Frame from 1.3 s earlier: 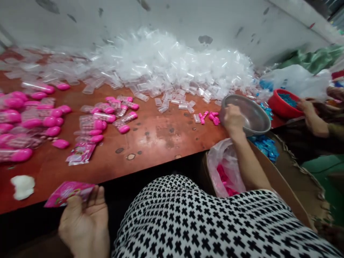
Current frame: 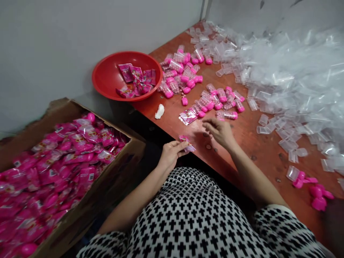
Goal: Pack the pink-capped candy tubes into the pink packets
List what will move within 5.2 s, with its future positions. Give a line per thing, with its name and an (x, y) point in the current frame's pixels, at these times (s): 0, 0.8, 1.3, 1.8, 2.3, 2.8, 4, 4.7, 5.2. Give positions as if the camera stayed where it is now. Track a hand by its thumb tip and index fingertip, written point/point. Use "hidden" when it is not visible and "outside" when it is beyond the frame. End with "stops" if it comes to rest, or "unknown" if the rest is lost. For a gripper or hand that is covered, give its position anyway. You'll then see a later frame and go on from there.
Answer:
pink printed packet: (187, 144) (181, 132) (182, 127) (186, 121) (192, 120) (195, 121) (196, 121) (195, 122) (194, 124)
left hand: (189, 142)/(187, 145) (180, 128)/(180, 130) (178, 122)/(180, 125) (186, 122)/(186, 126) (197, 126)/(195, 131) (198, 125)/(198, 132) (197, 126)/(197, 131) (199, 126)/(198, 135) (200, 129)/(199, 137)
right hand: (204, 124)/(201, 123) (217, 106)/(216, 103) (200, 137)/(201, 137) (195, 137)/(196, 137) (199, 136)/(199, 137) (202, 135)/(202, 135) (201, 138)/(198, 137) (200, 138)/(197, 140) (200, 138)/(197, 141)

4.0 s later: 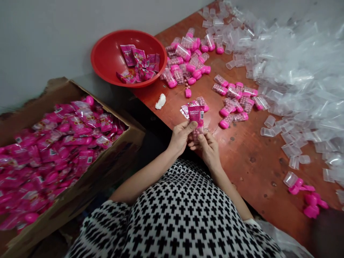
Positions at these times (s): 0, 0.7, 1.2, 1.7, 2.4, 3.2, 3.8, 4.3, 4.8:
pink printed packet: (196, 116) (195, 117) (194, 119) (192, 124) (194, 119) (192, 124) (194, 127) (198, 122) (199, 120)
pink-capped candy tube: (197, 131) (196, 131) (197, 132) (193, 140) (193, 135) (196, 138) (197, 139) (201, 135) (201, 131)
left hand: (196, 121)/(196, 127) (198, 122)/(197, 131) (200, 125)/(198, 133) (203, 134)/(202, 139) (192, 120)/(198, 122) (194, 123)/(186, 137) (195, 126)/(192, 136) (195, 125)/(197, 126) (201, 127)/(200, 131)
right hand: (200, 134)/(197, 133) (198, 134)/(196, 136) (199, 134)/(196, 137) (197, 139)/(193, 144) (194, 137)/(194, 135) (199, 135)/(197, 134) (199, 136)/(196, 137) (203, 134)/(202, 131) (204, 134)/(204, 132)

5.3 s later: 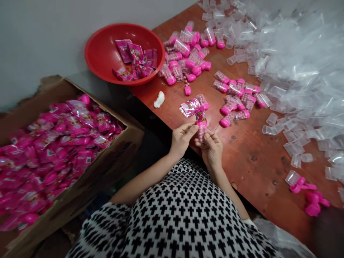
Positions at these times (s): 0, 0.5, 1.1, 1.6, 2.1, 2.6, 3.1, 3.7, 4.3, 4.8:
pink printed packet: (200, 117) (201, 119) (198, 119) (190, 131) (192, 146) (195, 157) (203, 137) (198, 131) (200, 125) (198, 124)
pink-capped candy tube: (202, 130) (203, 130) (202, 131) (198, 137) (199, 149) (203, 160) (209, 144) (204, 139) (203, 137) (202, 134)
left hand: (198, 127)/(200, 126) (197, 122)/(197, 117) (200, 130)/(195, 109) (188, 110)/(189, 120) (206, 122)/(198, 141) (212, 133)/(198, 150) (200, 118)/(203, 133) (194, 123)/(191, 126) (201, 129)/(199, 134) (203, 131)/(200, 137)
right hand: (205, 134)/(205, 132) (206, 134)/(206, 132) (207, 133)/(206, 130) (204, 137)/(203, 132) (198, 150)/(202, 146) (198, 161)/(203, 158) (212, 144)/(213, 142) (208, 140)/(206, 134) (209, 138)/(205, 136) (203, 139)/(203, 138)

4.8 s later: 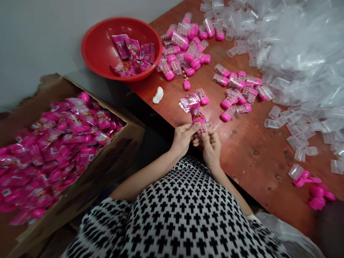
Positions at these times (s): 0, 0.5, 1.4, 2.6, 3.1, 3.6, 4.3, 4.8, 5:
pink printed packet: (197, 118) (191, 118) (202, 116) (199, 117) (195, 116) (192, 104) (139, 11) (154, 24) (154, 24)
pink-capped candy tube: (202, 128) (197, 131) (205, 127) (200, 128) (199, 128) (193, 118) hidden hidden hidden
left hand: (203, 124)/(200, 131) (205, 123)/(206, 127) (205, 130)/(205, 134) (194, 127)/(195, 129) (198, 121)/(197, 123) (194, 115)/(195, 123) (156, 98)/(156, 91) (188, 106)/(191, 98) (188, 104)/(191, 102)
right hand: (203, 133)/(203, 132) (199, 136)/(199, 134) (206, 131)/(205, 132) (203, 133)/(203, 136) (201, 133)/(203, 133) (196, 123)/(196, 126) (167, 30)/(171, 34) (214, 102)/(213, 102) (213, 108)/(211, 109)

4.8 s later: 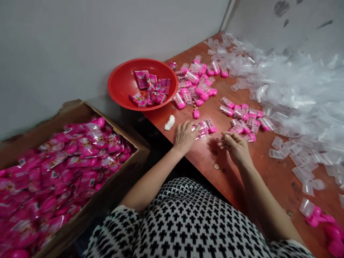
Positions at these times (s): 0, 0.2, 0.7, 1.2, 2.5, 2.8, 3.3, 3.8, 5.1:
pink printed packet: (202, 130) (201, 130) (206, 145) (205, 150) (189, 147) (193, 149) (199, 150) (201, 151) (208, 150)
pink-capped candy tube: (211, 126) (211, 126) (211, 126) (211, 126) (211, 126) (214, 124) (215, 144) (213, 144) (211, 161)
left hand: (199, 134)/(201, 127) (198, 132)/(201, 130) (205, 140)/(204, 136) (209, 149)/(207, 150) (191, 146)/(190, 146) (195, 146)/(192, 148) (201, 146)/(198, 149) (203, 151)/(202, 153) (213, 156)/(208, 159)
right hand: (225, 135)/(223, 134) (224, 141)/(221, 140) (212, 140)/(213, 132) (208, 145)/(208, 135) (215, 121)/(210, 117) (220, 122)/(211, 120) (212, 148)/(211, 143) (212, 145)/(216, 143) (208, 165)/(212, 161)

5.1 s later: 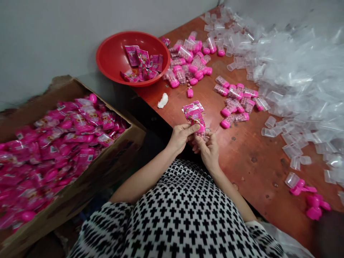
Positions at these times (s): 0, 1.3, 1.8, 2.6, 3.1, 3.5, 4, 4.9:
pink printed packet: (198, 125) (189, 124) (73, 113) stops
pink printed packet: (192, 109) (192, 109) (194, 109) (195, 122) (196, 123) (193, 128) (194, 123) (199, 118)
pink-capped candy tube: (228, 121) (228, 121) (228, 121) (228, 121) (228, 121) (228, 121) (201, 136) (201, 134)
left hand: (201, 126)/(197, 131) (199, 135)/(197, 141) (192, 117)/(192, 108) (194, 120)/(193, 117) (198, 125)/(195, 127) (196, 122)/(192, 126) (193, 119)/(192, 122) (205, 127)/(201, 133)
right hand: (197, 137)/(202, 135) (196, 131)/(199, 136) (202, 129)/(201, 135) (198, 115)/(202, 112) (214, 120)/(210, 117) (229, 123)/(223, 116) (201, 137)/(200, 136) (202, 135)/(200, 136)

